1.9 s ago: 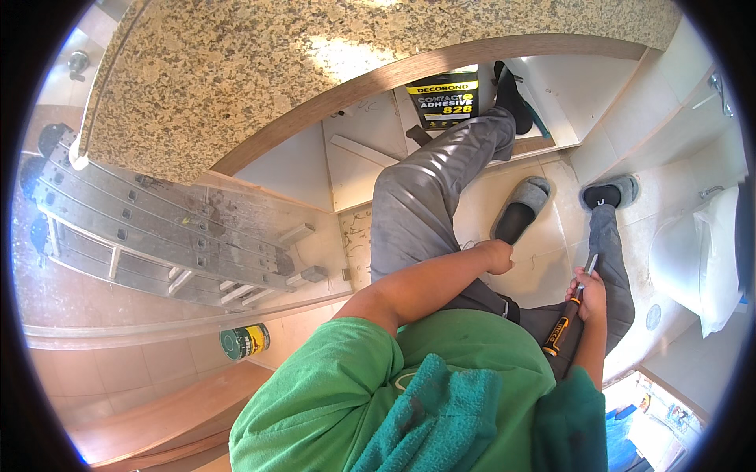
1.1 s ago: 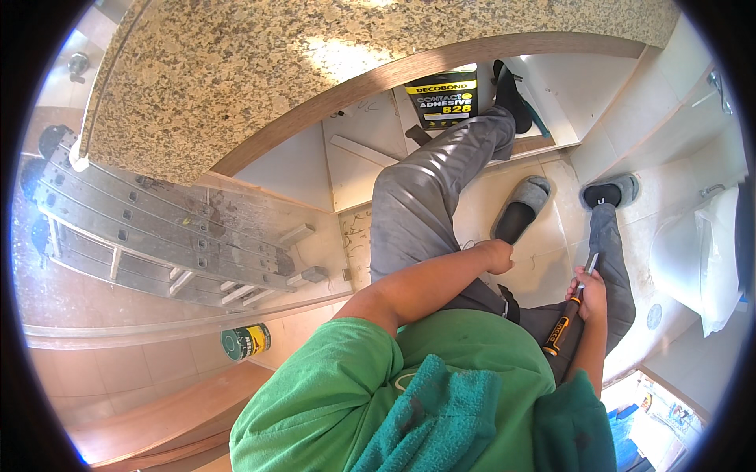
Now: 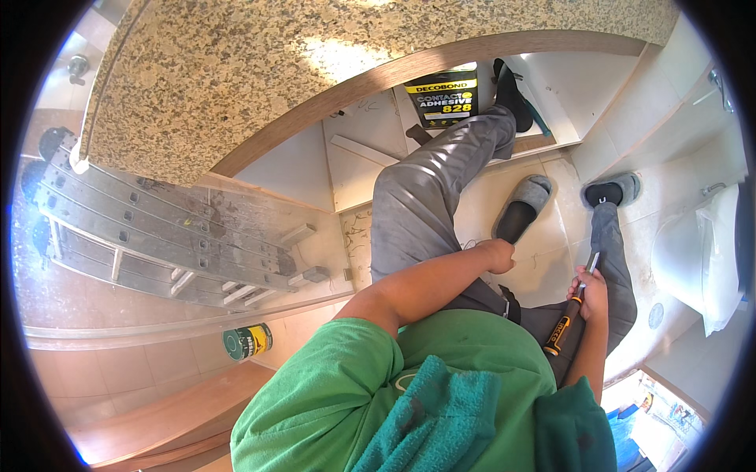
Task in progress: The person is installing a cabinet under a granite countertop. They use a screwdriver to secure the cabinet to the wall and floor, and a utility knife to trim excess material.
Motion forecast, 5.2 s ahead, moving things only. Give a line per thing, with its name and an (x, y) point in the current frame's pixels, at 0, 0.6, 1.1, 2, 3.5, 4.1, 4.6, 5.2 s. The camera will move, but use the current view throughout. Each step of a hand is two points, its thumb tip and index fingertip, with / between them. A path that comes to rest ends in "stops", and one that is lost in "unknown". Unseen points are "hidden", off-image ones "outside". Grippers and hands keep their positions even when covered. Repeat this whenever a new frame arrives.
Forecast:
chisel with black and orange handle: (575, 301) (575, 300) (575, 301) (565, 301) stops

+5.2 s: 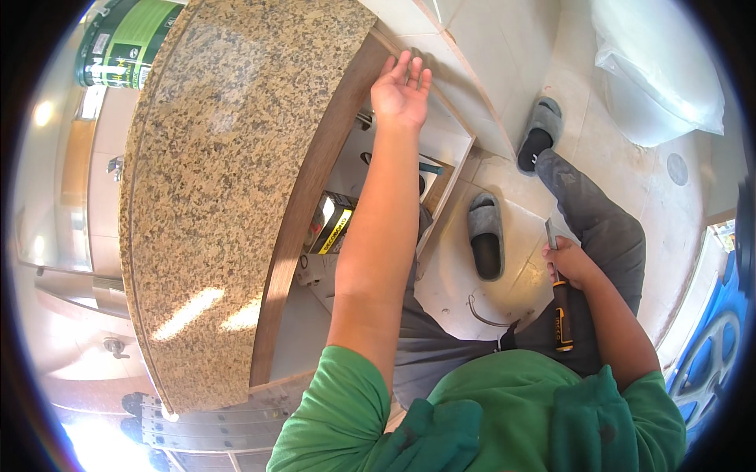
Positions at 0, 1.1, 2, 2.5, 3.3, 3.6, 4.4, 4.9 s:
left hand: (400, 65)/(391, 60) (393, 65)/(390, 59) (402, 135)/(414, 136) (380, 222)/(375, 222) (389, 234)/(376, 232) (361, 234)/(359, 237) (373, 239)/(371, 238) (369, 239)/(368, 233)

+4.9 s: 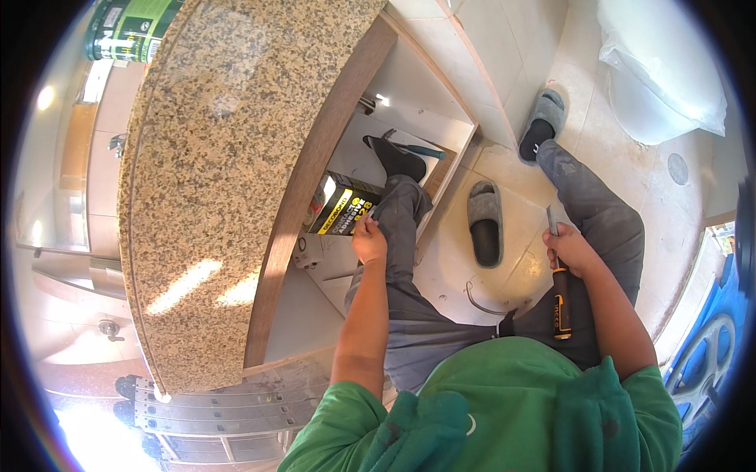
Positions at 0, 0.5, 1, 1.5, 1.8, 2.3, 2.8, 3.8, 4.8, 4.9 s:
chisel with black and orange handle: (559, 271) (558, 271) (557, 271) (558, 272) (558, 270) (490, 243) (381, 180) (362, 175) (362, 180) (365, 173)
left hand: (368, 222)/(367, 216) (360, 115)/(361, 102) (366, 95)/(367, 81) (369, 87)/(374, 75) (430, 114)/(428, 100) (480, 257)/(472, 228) (391, 188)/(382, 180) (369, 179)/(362, 171) stops
right hand: (546, 237)/(546, 240) (544, 237)/(546, 240) (542, 237)/(545, 239) (543, 236)/(545, 239) (544, 233)/(544, 237) (502, 177)/(476, 191) (389, 114)/(367, 126) (362, 119)/(361, 109) stops

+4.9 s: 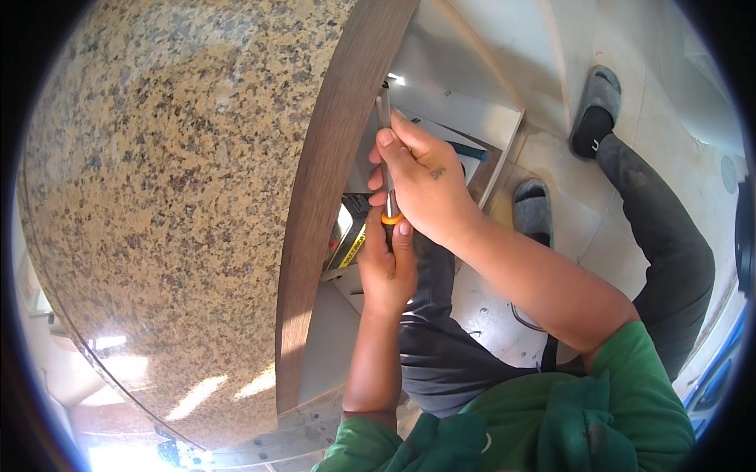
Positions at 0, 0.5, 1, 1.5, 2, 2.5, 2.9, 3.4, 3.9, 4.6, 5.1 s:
chisel with black and orange handle: (392, 218) (389, 225) (391, 211) (391, 212) (392, 220) (394, 195) (398, 196) (399, 206) (403, 181) (407, 167) (427, 167)
left hand: (401, 225)/(386, 203) (400, 228)/(384, 206) (404, 215)/(390, 197) (401, 216)/(387, 196) (407, 223)/(393, 206) (405, 202)/(388, 184) (410, 201)/(394, 184) (412, 205)/(395, 185) (418, 186)/(400, 168) (416, 171)/(406, 157) (441, 171)/(423, 156)
right hand: (378, 139)/(369, 122) (380, 142)/(367, 145) (381, 124)/(371, 112) (382, 129)/(369, 116) (383, 135)/(368, 132) (385, 107)/(372, 121) (386, 108)/(373, 118) (390, 113)/(379, 130) (394, 92)/(383, 109) (400, 78)/(390, 96) (424, 80)/(413, 96)

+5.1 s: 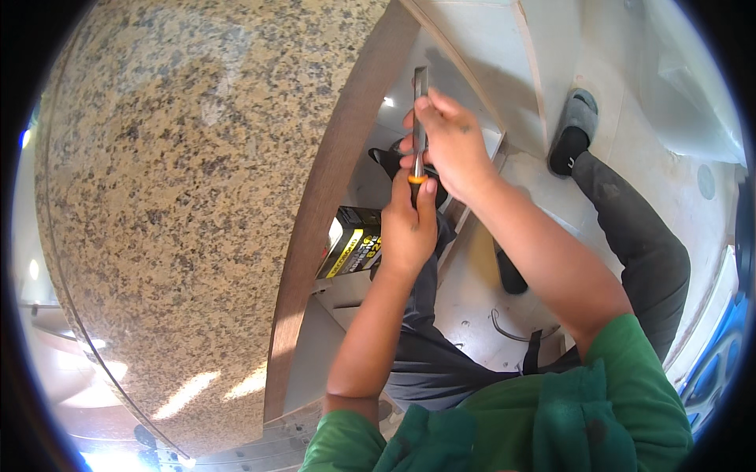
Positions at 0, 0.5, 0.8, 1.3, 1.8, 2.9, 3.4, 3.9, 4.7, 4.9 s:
chisel with black and orange handle: (417, 178) (398, 208) (396, 213) (387, 223) (383, 229) (376, 228) (378, 225) (384, 214) (388, 205) (389, 201)
left hand: (429, 183)/(413, 169) (407, 210)/(399, 200) (403, 213)/(396, 201) (394, 225)/(388, 212) (390, 232)/(381, 216) (385, 233)/(373, 215) (386, 229)/(376, 213) (391, 217)/(381, 200) (396, 209)/(385, 193) (398, 203)/(388, 187)
right hand: (419, 100)/(407, 114) (405, 111)/(372, 126) (403, 117)/(371, 127) (395, 127)/(365, 137) (391, 135)/(361, 147) (388, 137)/(363, 153) (388, 133)/(362, 147) (395, 117)/(372, 134) (399, 106)/(378, 125) (404, 100)/(378, 118)

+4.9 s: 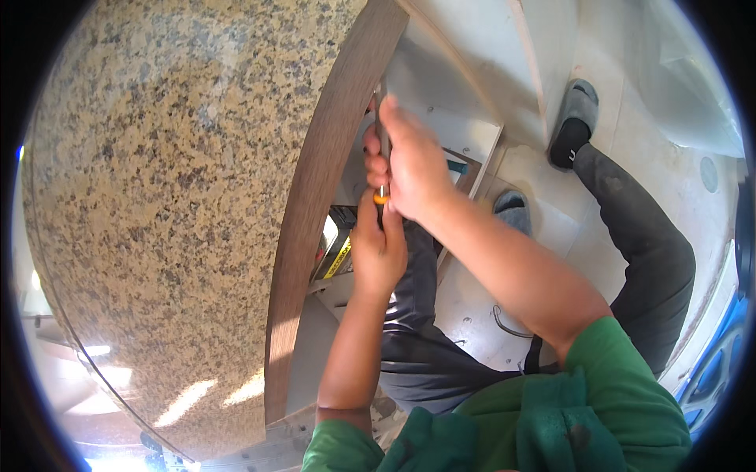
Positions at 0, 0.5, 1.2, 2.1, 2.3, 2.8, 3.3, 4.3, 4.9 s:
chisel with black and orange handle: (382, 198) (384, 195) (376, 217) (374, 225) (372, 224) (374, 221) (373, 224) (374, 221) (374, 210)
left hand: (392, 199)/(381, 183) (393, 199)/(383, 185) (387, 218)/(376, 202) (384, 228)/(372, 211) (382, 227)/(372, 212) (383, 226)/(371, 208) (385, 224)/(374, 206) (386, 222)/(374, 203) (384, 219)/(373, 200)
right hand: (393, 92)/(367, 112) (389, 93)/(365, 112) (383, 116)/(358, 132) (378, 129)/(354, 145) (378, 124)/(356, 140) (378, 125)/(357, 145) (378, 125)/(357, 142) (379, 123)/(358, 139) (382, 111)/(362, 128)

